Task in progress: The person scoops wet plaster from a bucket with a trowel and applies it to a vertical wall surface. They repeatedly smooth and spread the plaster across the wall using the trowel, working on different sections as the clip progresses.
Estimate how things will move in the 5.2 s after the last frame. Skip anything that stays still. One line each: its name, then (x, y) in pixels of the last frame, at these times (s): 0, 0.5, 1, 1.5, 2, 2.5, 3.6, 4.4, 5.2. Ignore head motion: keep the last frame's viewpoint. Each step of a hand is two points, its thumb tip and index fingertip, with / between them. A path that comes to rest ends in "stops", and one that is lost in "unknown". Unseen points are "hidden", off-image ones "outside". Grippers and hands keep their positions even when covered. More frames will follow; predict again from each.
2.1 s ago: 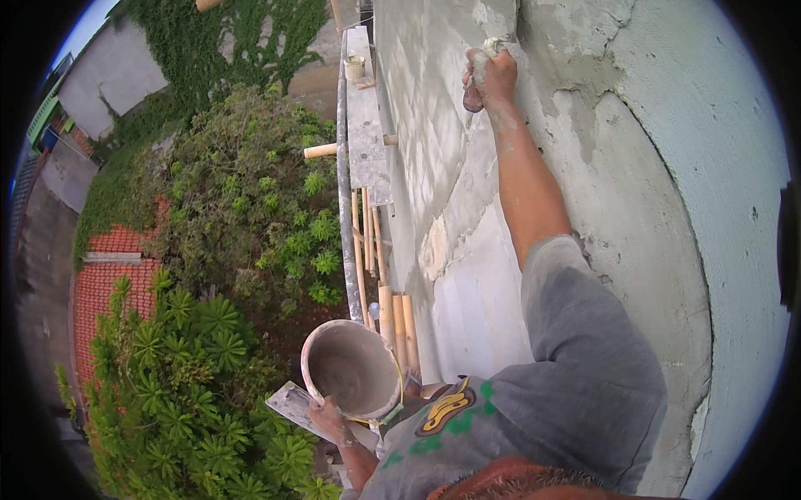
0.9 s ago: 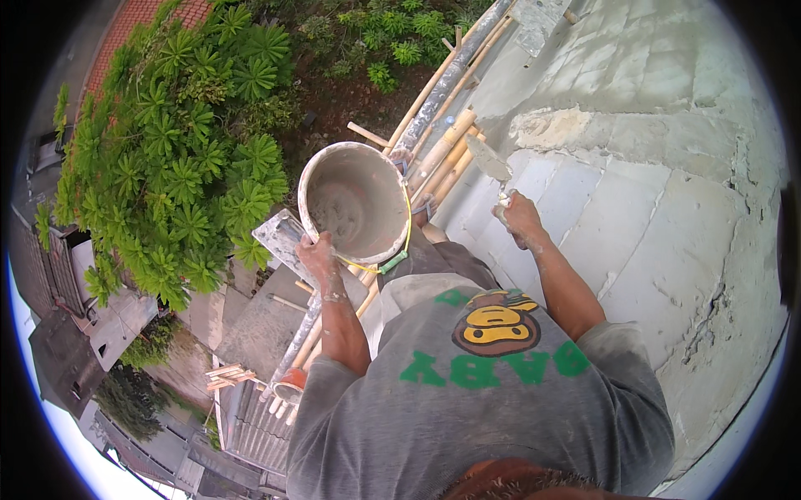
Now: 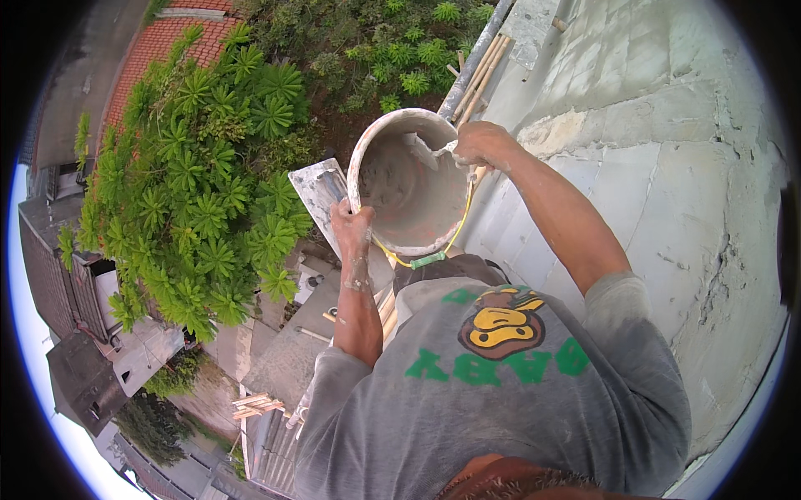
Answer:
plaster bucket with yellow handle: (411, 182) (415, 206) (432, 220) (422, 218) (434, 222) (445, 214) (433, 218) (427, 169) (431, 162)
pointed trowel with wooden handle: (432, 156) (397, 164) (442, 198) (432, 191) (418, 227) (451, 208) (420, 225) (513, 114) (685, 155)
rectangular plastering float: (329, 206) (336, 186) (354, 199) (346, 205) (359, 194) (364, 187) (364, 184) (355, 187) (357, 163)
left hand: (368, 212)/(360, 202) (375, 213)/(361, 190) (389, 218)/(383, 202) (377, 226)/(361, 201) (391, 225)/(359, 196) (395, 212)/(385, 195) (391, 216)/(371, 192) (385, 185)/(383, 180) (389, 168)/(387, 163)
right hand: (469, 160)/(475, 159) (432, 170)/(431, 162) (484, 204)/(484, 196) (467, 198)/(466, 193) (458, 224)/(454, 223) (494, 213)/(493, 205) (457, 228)/(455, 226) (526, 178)/(525, 174) (653, 157)/(646, 160)

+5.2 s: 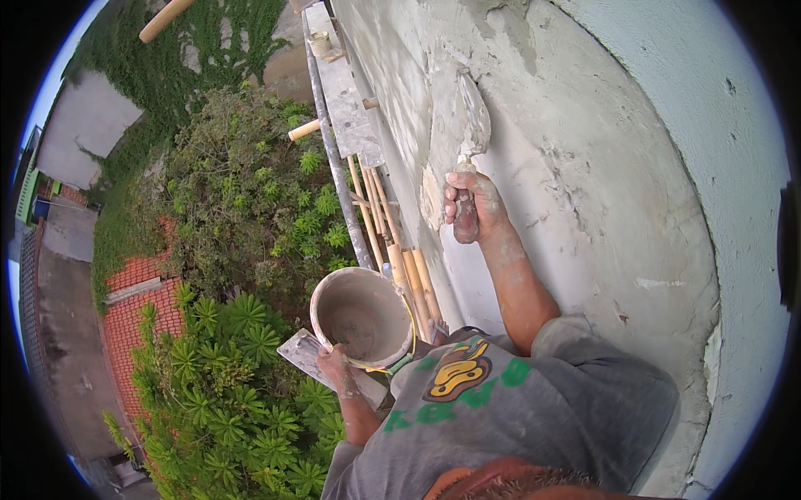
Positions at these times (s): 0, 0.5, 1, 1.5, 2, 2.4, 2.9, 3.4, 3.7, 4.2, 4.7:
plaster bucket with yellow handle: (362, 319) (357, 322) (339, 333) (340, 322) (340, 328) (340, 324) (340, 333) (345, 326) stops
pointed trowel with wooden handle: (472, 137) (490, 141) (484, 170) (482, 118) (497, 155) (498, 116) (465, 123) (473, 108) (488, 127) (522, 151) (498, 126)
rectangular plastering float: (318, 360) (305, 358) (301, 380) (300, 370) (301, 377) (299, 370) (302, 381) (301, 370) (299, 373) (305, 379) (300, 369)
left hand: (339, 347)/(336, 344) (329, 346)/(325, 343) (320, 361)/(315, 357) (321, 352)/(315, 349) (321, 357)/(316, 355) (321, 354)/(314, 350) (323, 362)/(317, 359) (324, 356)/(317, 351) stops
right hand: (453, 176)/(453, 184) (470, 183)/(469, 186) (457, 214)/(462, 213) (447, 161)/(453, 162) (463, 199)/(469, 199) (479, 150)/(480, 157) (443, 170)/(451, 168) (442, 144)/(449, 146) (462, 169)/(466, 168) (480, 196)/(484, 196) (469, 171)/(475, 172)

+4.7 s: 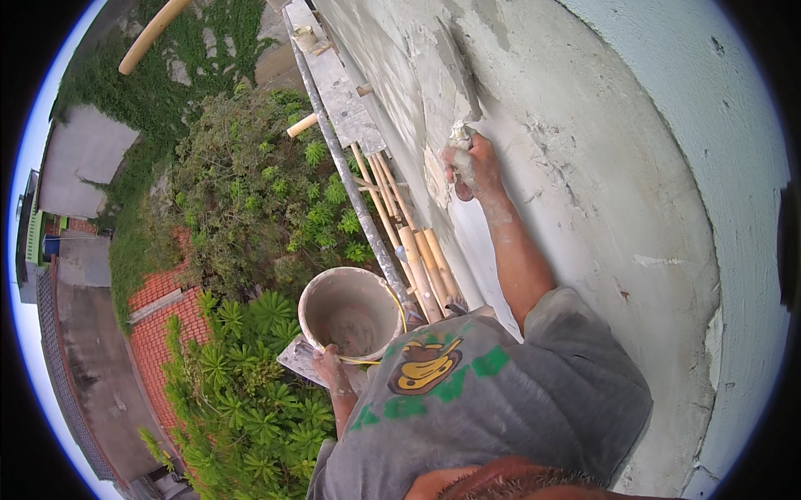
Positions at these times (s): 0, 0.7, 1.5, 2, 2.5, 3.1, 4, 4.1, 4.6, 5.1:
plaster bucket with yellow handle: (350, 315) (347, 318) (320, 276) (358, 309) (354, 320) (351, 315) (364, 311) (366, 309) (339, 312) (317, 341)
pointed trowel with wooden handle: (468, 100) (434, 157) (376, 246) (382, 265) (401, 260) (395, 241) (394, 230) (410, 214) (394, 227) (371, 253)
rectangular plastering float: (312, 361) (312, 366) (267, 321) (295, 338) (293, 355) (289, 352) (295, 341) (294, 341) (274, 333) (248, 336)
left hand: (334, 348)/(328, 343) (329, 349)/(323, 344) (291, 306)/(287, 305) (324, 339)/(320, 329) (328, 356)/(323, 347) (319, 346)/(313, 340) (337, 346)/(331, 338) (333, 344)/(326, 335) (299, 329)/(292, 323) (273, 344)/(255, 327)
right hand: (443, 150)/(451, 150) (442, 204)/(450, 186) (411, 261)/(410, 234) (421, 249)/(409, 244) (442, 258)/(436, 249) (421, 272)/(424, 269) (416, 249)/(420, 250) (429, 236)/(432, 237) (426, 245)/(430, 219) (393, 221)/(384, 211)

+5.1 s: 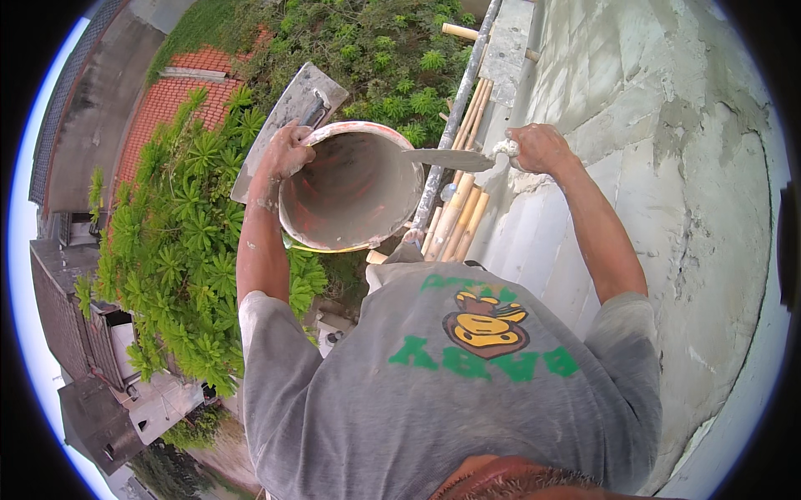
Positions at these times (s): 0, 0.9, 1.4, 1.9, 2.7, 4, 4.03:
plaster bucket with yellow handle: (350, 187) (364, 171) (371, 180) (372, 188) (390, 176) (401, 171) (398, 175)
pointed trowel with wooden handle: (473, 160) (428, 206) (414, 149) (408, 182) (374, 204) (382, 152) (379, 158)
rectangular plastering float: (292, 127) (287, 137) (297, 137) (309, 122) (304, 105) (291, 120) (292, 120)
left hand: (310, 154)/(303, 126) (320, 147)/(317, 131) (335, 144)/(341, 131) (344, 143)/(354, 125) (341, 137)/(343, 121) (330, 159)/(330, 147) (329, 160)/(330, 147)
right hand: (518, 156)/(516, 142) (469, 233)/(476, 235) (457, 151)/(458, 145) (443, 197)/(443, 194) (403, 248)/(410, 250) (434, 182)/(435, 169) (430, 178)/(432, 165)

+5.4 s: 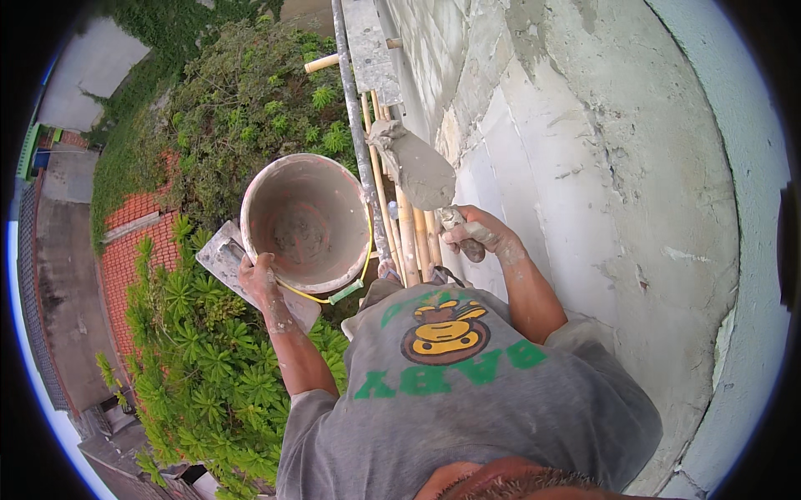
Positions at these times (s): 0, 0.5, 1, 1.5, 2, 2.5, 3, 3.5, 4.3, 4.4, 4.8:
plaster bucket with yellow handle: (307, 224) (326, 257) (327, 259) (332, 256) (353, 243) (338, 257) (341, 255) (334, 261) stops
pointed trowel with wooden handle: (425, 185) (493, 144) (492, 135) (526, 88) (545, 97) (495, 74) (519, 66) (543, 93) (567, 70) (507, 62) (496, 39)
rectangular plastering float: (243, 267) (267, 294) (267, 295) (269, 291) (286, 264) (273, 286) (273, 285) (270, 295) (272, 291) (271, 294) (271, 298)
left hand: (268, 256)/(265, 249) (291, 282)/(289, 277) (295, 285)/(291, 283) (299, 278)/(295, 274) (316, 262)/(311, 257) (303, 279)/(298, 276) (305, 279)/(301, 274) (301, 285)/(296, 280) stops
right hand: (445, 231)/(448, 227) (468, 187)/(474, 185) (466, 168)/(470, 170) (507, 115)/(501, 122) (514, 141)/(513, 143) (467, 111)/(471, 112) (487, 107)/(491, 108) (491, 138)/(497, 139) (498, 117)/(508, 120) (469, 107)/(478, 110) (459, 74)/(467, 76)

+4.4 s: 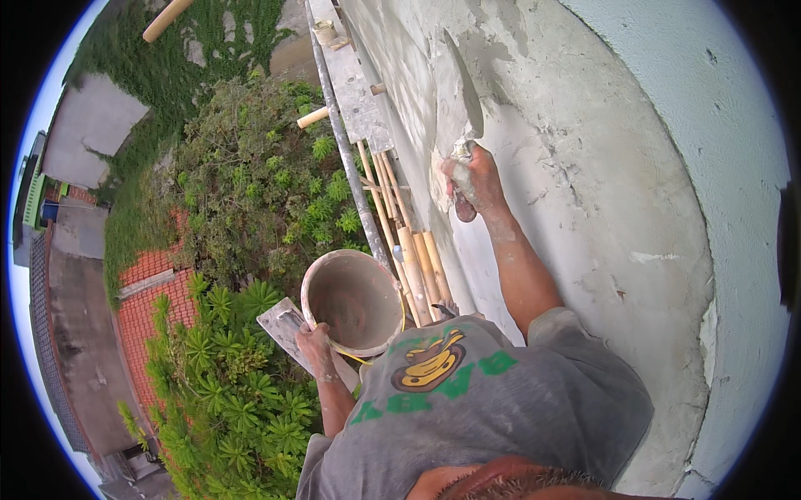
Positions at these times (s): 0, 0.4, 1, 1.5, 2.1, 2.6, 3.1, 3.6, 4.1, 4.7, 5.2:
plaster bucket with yellow handle: (353, 304) (353, 304) (354, 304) (352, 301) (354, 300) (354, 300) (356, 305) (351, 308) (357, 302) (358, 289) (361, 289)
pointed trowel with wooden handle: (471, 115) (463, 92) (503, 130) (482, 95) (455, 89) (481, 97) (473, 114) (450, 60) (436, 75) (492, 121) (499, 176)
rectangular plastering float: (297, 335) (297, 338) (296, 335) (299, 338) (297, 333) (294, 331) (297, 336) (304, 348) (302, 334) (298, 315) (300, 313)
left hand: (323, 326)/(318, 324) (325, 327)/(320, 324) (325, 327)/(320, 323) (325, 325)/(321, 323) (325, 327)/(321, 324) (323, 323)/(320, 320) (328, 328)/(324, 325) (328, 332)/(326, 331) (330, 331)/(324, 330) (328, 316)/(324, 313) (330, 308)/(328, 305)
right hand: (444, 160)/(453, 160) (436, 129)/(443, 129) (469, 178)/(476, 180) (461, 137)/(466, 138) (430, 129)/(439, 132) (454, 141)/(461, 143) (442, 163)/(452, 163) (429, 93)/(435, 96) (416, 114)/(425, 115) (462, 166)/(469, 163) (474, 228)/(480, 229)

